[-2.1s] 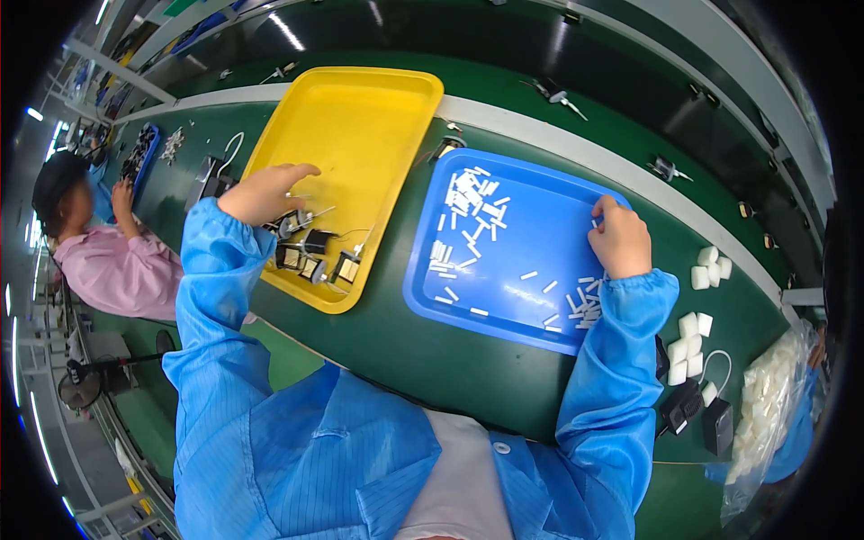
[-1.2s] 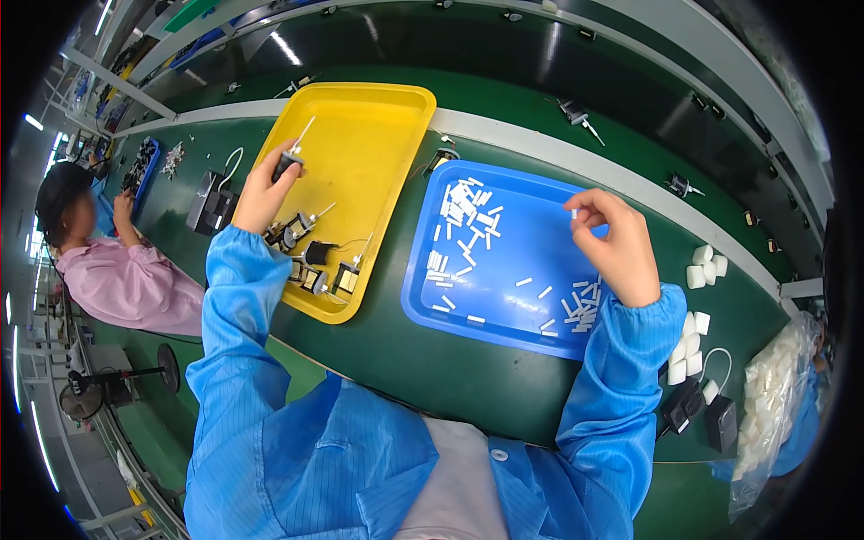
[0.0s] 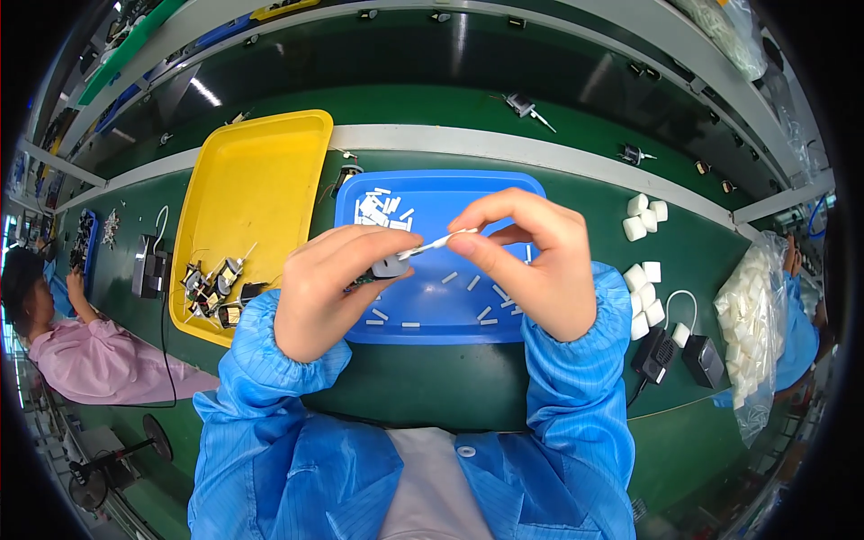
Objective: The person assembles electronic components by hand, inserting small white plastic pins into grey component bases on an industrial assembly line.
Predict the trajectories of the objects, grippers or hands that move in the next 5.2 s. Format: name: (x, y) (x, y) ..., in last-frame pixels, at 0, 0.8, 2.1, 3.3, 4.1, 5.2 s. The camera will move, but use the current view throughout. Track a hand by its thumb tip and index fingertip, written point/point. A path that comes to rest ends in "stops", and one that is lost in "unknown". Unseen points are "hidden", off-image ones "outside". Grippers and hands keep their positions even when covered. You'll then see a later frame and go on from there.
grey-based electronic component: (385, 267) (397, 103) (411, 113) stops
grey-based electronic component: hidden hidden (270, 196) (387, 263) (420, 115) (442, 109)
grey-based electronic component: hidden hidden (285, 223) (239, 191) stops
grey-based electronic component: hidden hidden (286, 110) (286, 110) (286, 110) (358, 193)
small white plastic pin: hidden hidden (444, 225) (459, 219) (445, 116) hidden
left hand: (397, 275)/(416, 239) (407, 116)/(392, 95) (289, 199)/(270, 187) (418, 273)/(399, 248) (434, 126)/(425, 113) (359, 200)/(358, 167)
right hand: (457, 236)/(464, 223) (494, 241)/(493, 218) (448, 228)/(445, 217) (465, 227)/(464, 207) (497, 186)/(505, 174) (492, 198)/(486, 182)

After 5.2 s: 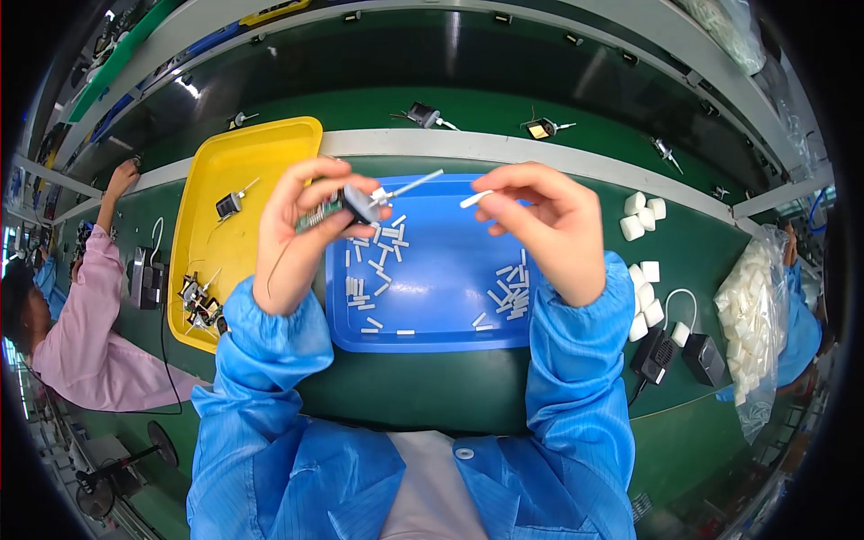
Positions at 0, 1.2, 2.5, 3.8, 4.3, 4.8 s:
grey-based electronic component: (344, 205) (403, 130) (598, 118) stops
grey-based electronic component: (239, 120) (239, 120) (311, 125) (424, 227) (513, 113) (513, 113)
small white plastic pin: (475, 200) (446, 121) hidden hidden hidden hidden
left hand: (345, 212)/(342, 180) (396, 138)/(417, 118) (305, 118)/(325, 99) (440, 240)/(445, 185) (403, 108)/(399, 85) (243, 207)/(246, 180)
right hand: (479, 206)/(472, 191) (494, 168)/(503, 155) (422, 247)/(418, 239) (450, 217)/(466, 212) (494, 216)/(494, 210) (504, 269)/(505, 261)

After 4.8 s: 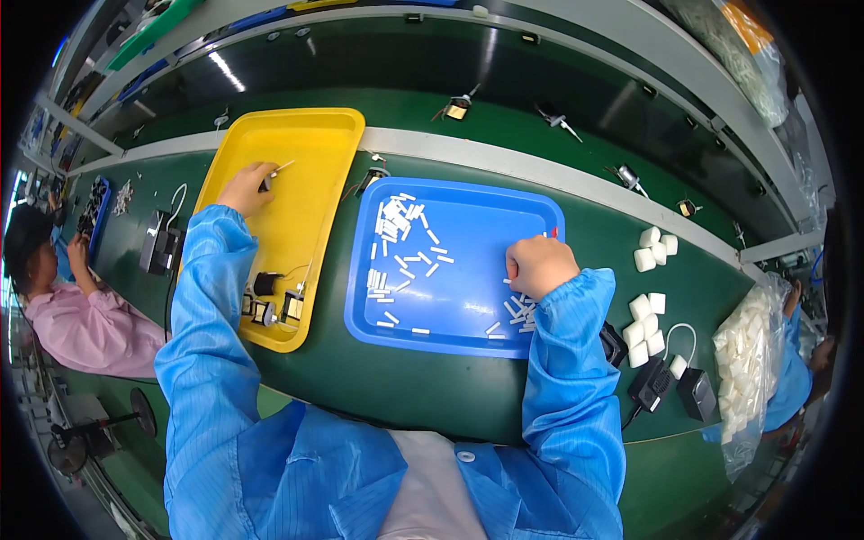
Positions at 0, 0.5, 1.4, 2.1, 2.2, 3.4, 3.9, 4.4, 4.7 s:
grey-based electronic component: (263, 182) (318, 202) (448, 245) (489, 128) (455, 110) (528, 117) stops
grey-based electronic component: (266, 283) hidden hidden hidden hidden (259, 282) (314, 269) (327, 262) (333, 266)
small white plastic pin: (509, 281) (476, 238) (483, 242) (496, 128) (460, 111) hidden hidden hidden hidden
left hand: (271, 188)/(278, 162) (347, 207)/(357, 195) (460, 272)/(464, 236) (471, 146)/(472, 124) (440, 123)/(444, 105) (259, 290)/(274, 263) (297, 259)/(277, 243) (307, 258)/(263, 254) (317, 263)/(273, 272)
right hand: (519, 284)/(521, 277) (491, 236)/(482, 218) (487, 236)/(497, 236) (530, 190)/(545, 177) (528, 215)/(539, 200) (421, 283)/(422, 273) (450, 271)/(444, 247) (464, 272)/(459, 245) (450, 279)/(447, 255)

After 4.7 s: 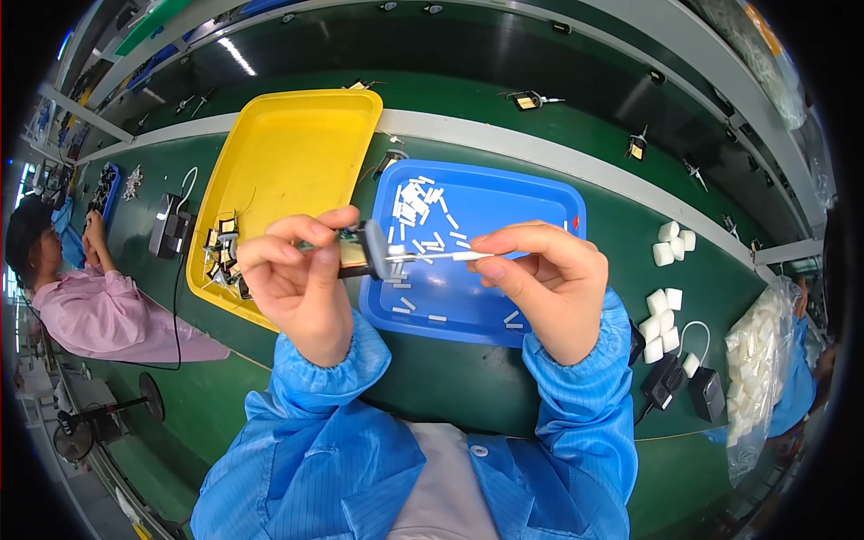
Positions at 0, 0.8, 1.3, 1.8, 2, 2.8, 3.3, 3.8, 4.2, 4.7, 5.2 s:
grey-based electronic component: (358, 251) (495, 138) (593, 120) stops
grey-based electronic component: (359, 86) (359, 86) (392, 84) (416, 84) (366, 159) (374, 246) (393, 246) (496, 159) (454, 93) (450, 105) (450, 105)
small white plastic pin: (471, 255) (529, 147) hidden hidden hidden hidden hidden hidden hidden hidden hidden
small white plastic pin: hidden hidden hidden hidden hidden (501, 230) (467, 251) (518, 184) (470, 102) hidden hidden
left hand: (336, 247)/(288, 257) (468, 145)/(494, 121) (420, 108)/(404, 84) (435, 108)/(425, 92) (412, 168)/(421, 151) (412, 272)/(403, 222) (441, 280)/(431, 231) (512, 180)/(491, 142) (448, 85)/(433, 89) (255, 255)/(267, 222) (228, 256)/(232, 235)
right hand: (479, 266)/(476, 241) (585, 185)/(585, 156) (524, 226)/(526, 222) (461, 251)/(453, 240) (472, 252)/(466, 242) (504, 242)/(507, 216) (470, 255)/(477, 241) (528, 190)/(529, 186) (499, 243)/(502, 228) (501, 256)/(495, 249) (504, 227)/(498, 218)

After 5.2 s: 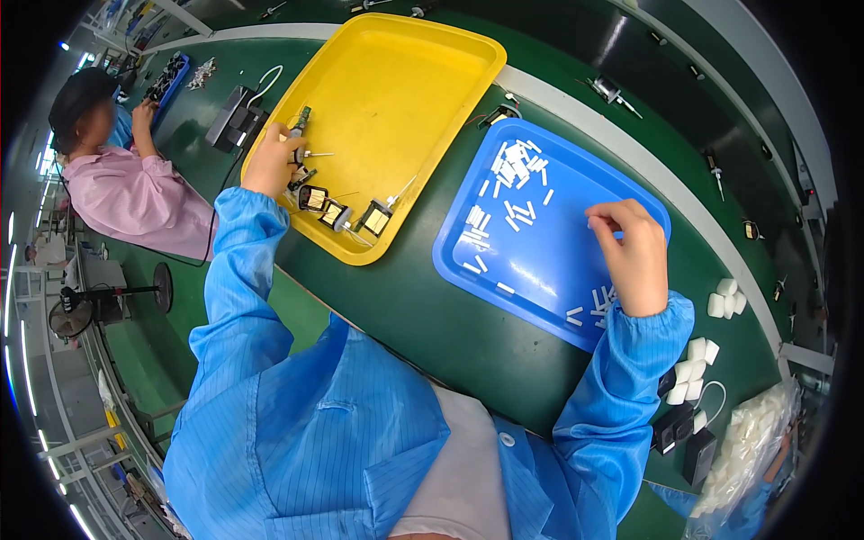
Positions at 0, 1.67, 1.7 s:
grey-based electronic component: (296, 132) (542, 241) (541, 242)
left hand: (293, 163)/(304, 142) (543, 270)/(573, 221) (542, 267)/(574, 218)
right hand: (600, 222)/(597, 211) (601, 253)/(611, 242) (599, 252)/(609, 245)

